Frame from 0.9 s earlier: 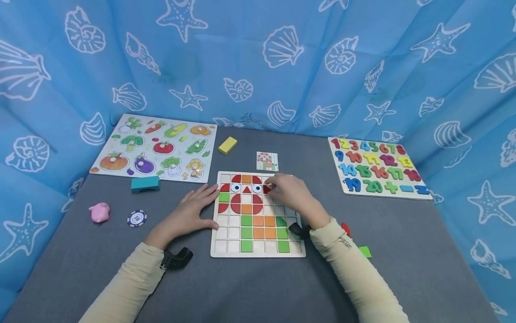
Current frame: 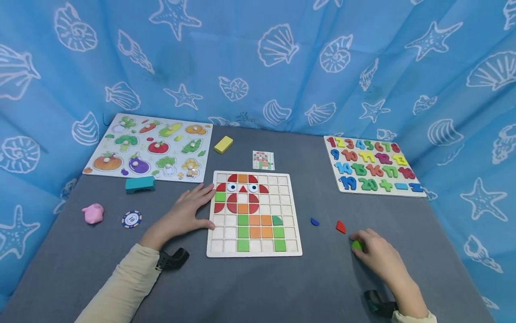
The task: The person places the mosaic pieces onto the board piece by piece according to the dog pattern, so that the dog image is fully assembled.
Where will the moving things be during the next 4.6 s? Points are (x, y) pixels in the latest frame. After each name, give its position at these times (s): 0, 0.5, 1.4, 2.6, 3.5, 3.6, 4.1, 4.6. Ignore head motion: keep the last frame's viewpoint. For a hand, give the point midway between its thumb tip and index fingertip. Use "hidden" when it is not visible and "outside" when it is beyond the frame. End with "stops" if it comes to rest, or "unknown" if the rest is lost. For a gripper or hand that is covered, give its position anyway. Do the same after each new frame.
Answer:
green square mosaic piece: (357, 245) (282, 204) (265, 198) stops
red quarter-circle mosaic piece: (340, 227) (340, 227) hidden (333, 225) (321, 216) (315, 212) (267, 208) (266, 208)
right hand: (356, 246) (282, 207) (285, 197) (336, 227) (326, 219) (319, 215) (272, 211) (282, 205)

